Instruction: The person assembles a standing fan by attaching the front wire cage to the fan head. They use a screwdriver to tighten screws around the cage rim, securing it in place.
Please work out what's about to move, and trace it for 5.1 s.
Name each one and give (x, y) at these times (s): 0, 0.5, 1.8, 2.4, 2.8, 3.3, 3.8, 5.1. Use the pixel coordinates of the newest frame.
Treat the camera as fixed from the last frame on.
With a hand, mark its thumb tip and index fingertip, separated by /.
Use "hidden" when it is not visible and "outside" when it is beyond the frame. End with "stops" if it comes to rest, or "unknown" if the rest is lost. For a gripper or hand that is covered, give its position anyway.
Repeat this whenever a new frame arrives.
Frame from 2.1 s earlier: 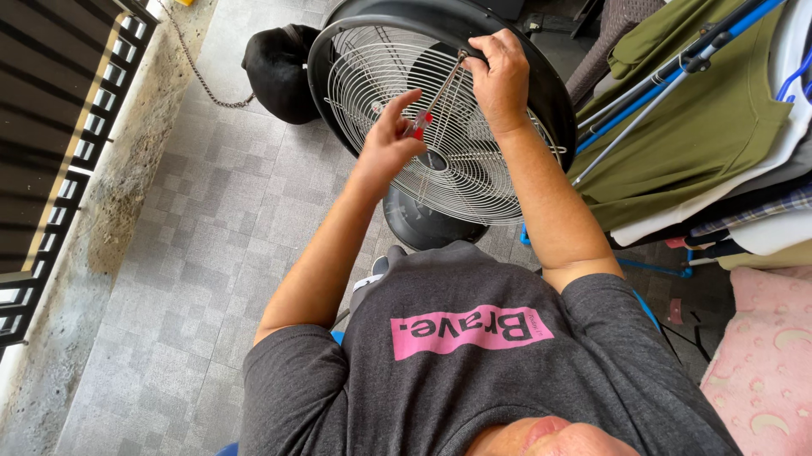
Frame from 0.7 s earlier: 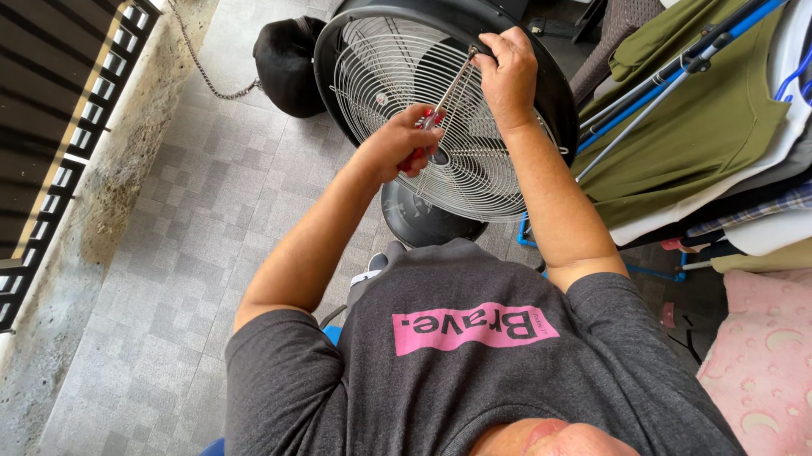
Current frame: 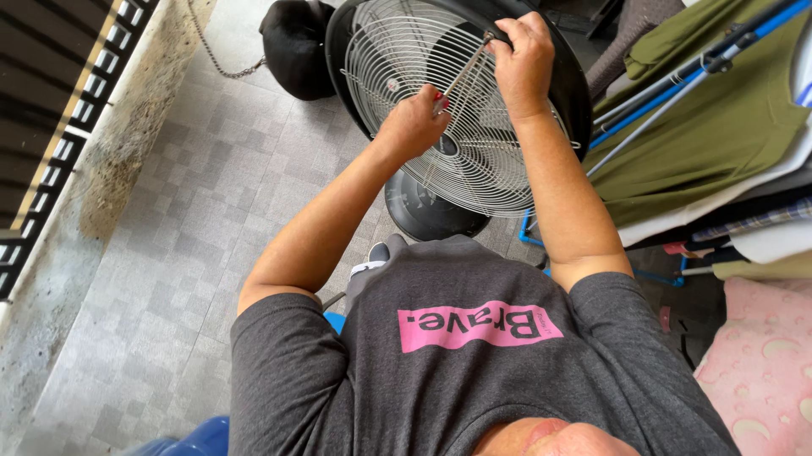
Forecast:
red-handled screwdriver: (441, 103) (429, 110) (432, 106) (430, 110) (441, 101) (439, 102) (402, 87) (492, 139)
left hand: (447, 111)/(436, 102) (439, 117)/(428, 108) (435, 105)/(436, 117) (437, 110)/(438, 117) (434, 101)/(450, 94) (443, 112)/(449, 89) (404, 94)/(413, 88) (509, 150)/(513, 144)
right hand: (491, 40)/(500, 24) (485, 45)/(493, 28) (482, 43)/(489, 27) (482, 46)/(489, 29) (482, 45)/(490, 28) (484, 45)/(491, 29) (503, 47)/(510, 29) (524, 138)/(540, 119)

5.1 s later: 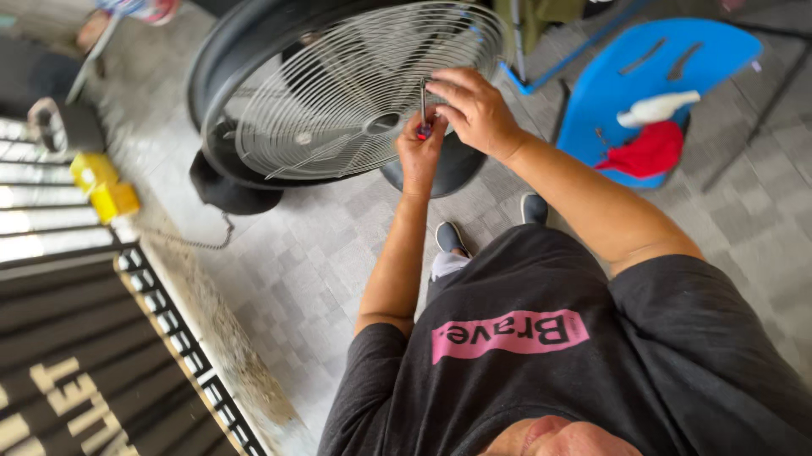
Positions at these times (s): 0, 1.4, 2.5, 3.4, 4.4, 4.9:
red-handled screwdriver: (424, 128) (548, 189) (556, 193) (567, 192) (472, 320) (425, 423)
small metal screw: hidden (560, 192) (566, 191) (581, 196) (514, 297) (439, 410)
left hand: (445, 118)/(441, 110) (558, 191)/(553, 186) (564, 192)/(560, 189) (581, 197)/(580, 193) (504, 317)/(499, 312) (448, 410)/(437, 409)
right hand: (441, 108)/(431, 85) (560, 224)/(565, 217) (573, 214)/(574, 210) (587, 205)/(594, 198) (512, 319)/(506, 314) (449, 399)/(440, 401)

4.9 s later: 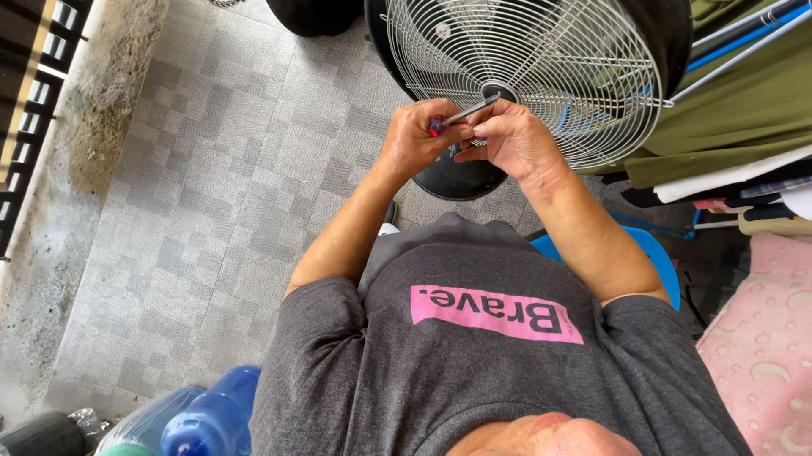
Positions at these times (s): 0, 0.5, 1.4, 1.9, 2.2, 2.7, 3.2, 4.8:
red-handled screwdriver: (439, 125) (419, 119) (428, 116) (437, 121) (430, 119) (420, 107) (388, 44) (384, 60)
round wire fan cage: (514, 73) (514, 73) (514, 73) (514, 73) (514, 73) (514, 73) (543, 80) (548, 114)
small metal screw: (467, 123) (465, 113) (466, 117) (470, 105) (469, 103) (460, 99) hidden hidden
left hand: (471, 130)/(461, 125) (458, 127)/(458, 102) (464, 121)/(458, 114) (472, 123)/(467, 93) (466, 113)/(467, 94) (452, 104)/(452, 98) (410, 42)/(409, 42) (412, 63)/(410, 60)
right hand: (481, 125)/(475, 118) (480, 107)/(473, 102) (479, 106)/(472, 107) (482, 100)/(478, 99) (479, 99)/(475, 97) (469, 92)/(462, 94) (596, 163)/(616, 156) (617, 195)/(631, 199)

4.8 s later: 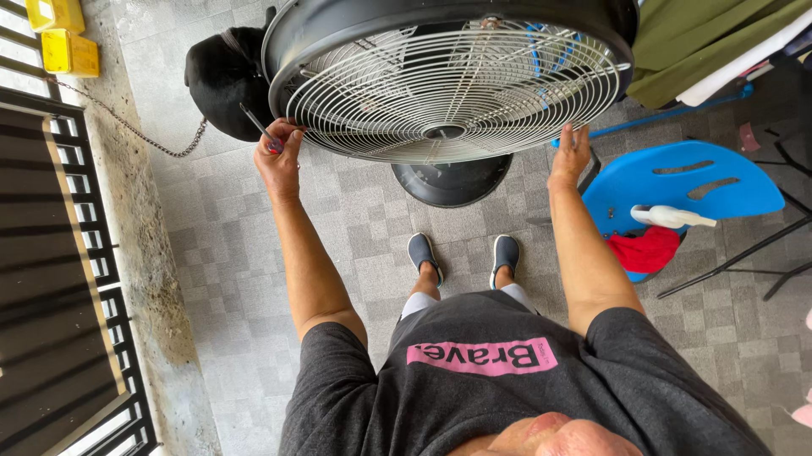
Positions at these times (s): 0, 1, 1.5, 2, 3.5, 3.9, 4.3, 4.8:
red-handled screwdriver: (273, 146) hidden hidden (294, 178) (317, 157) (299, 156) (258, 141) (266, 147)
round wire fan cage: (450, 101) (445, 148) (428, 160) (424, 152) (365, 155) (350, 154) (328, 156) (318, 169)
right hand: (569, 121)/(586, 113) (425, 166)/(423, 158) (414, 155)/(414, 149) (402, 139)/(405, 135) (381, 132)/(383, 123) (379, 136)/(381, 127) (370, 138)/(372, 133) (324, 142)/(310, 132)

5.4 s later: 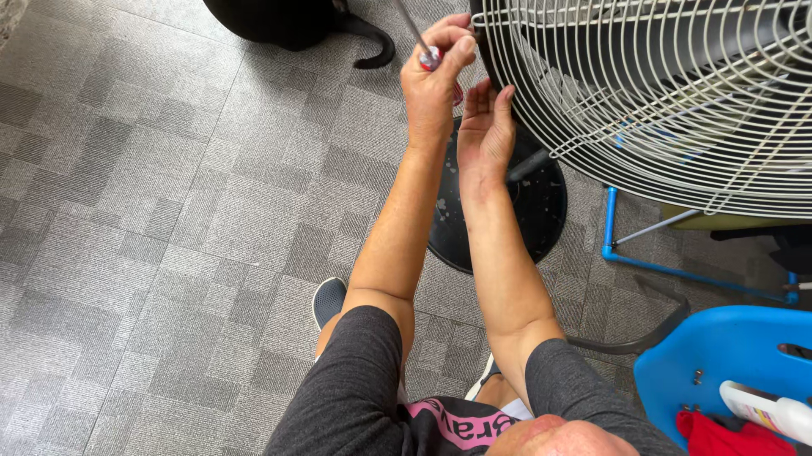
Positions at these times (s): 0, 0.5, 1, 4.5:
red-handled screwdriver: (430, 58) (423, 55) (421, 39) (423, 68)
round wire fan cage: (666, 89) (661, 89) (682, 75) (735, 46)
left hand: (466, 45)/(470, 42) (458, 36)/(459, 29) (467, 34)/(456, 23) (459, 52)/(459, 47)

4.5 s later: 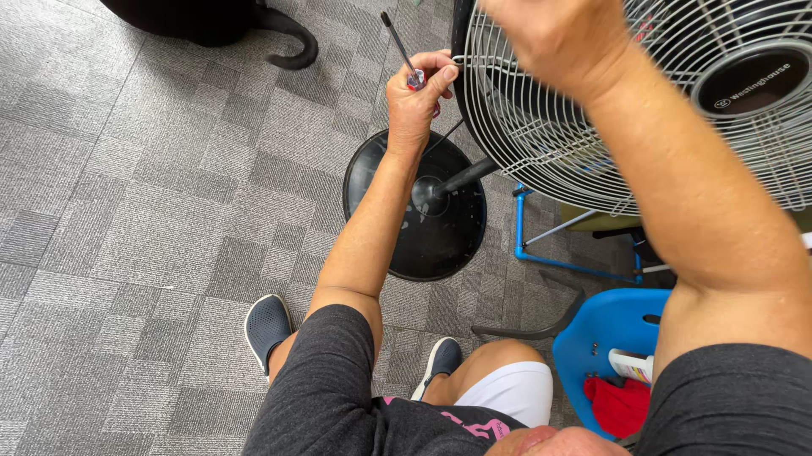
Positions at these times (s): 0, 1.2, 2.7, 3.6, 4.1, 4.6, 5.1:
red-handled screwdriver: (416, 80) (422, 79) (419, 83) (413, 88) (410, 96) (410, 103) (436, 104)
round wire fan cage: (672, 89) (665, 92) (654, 98) (610, 128) (588, 126) (573, 126) (582, 122)
small metal screw: hidden (462, 66) (461, 73) (455, 75) (446, 75) (448, 81) (468, 73)
left hand: (453, 69)/(450, 64) (458, 74)/(455, 58) (455, 78)/(450, 53) (448, 82)/(438, 61) (442, 85)/(439, 72) (443, 88)/(441, 75) (466, 81)/(461, 69)

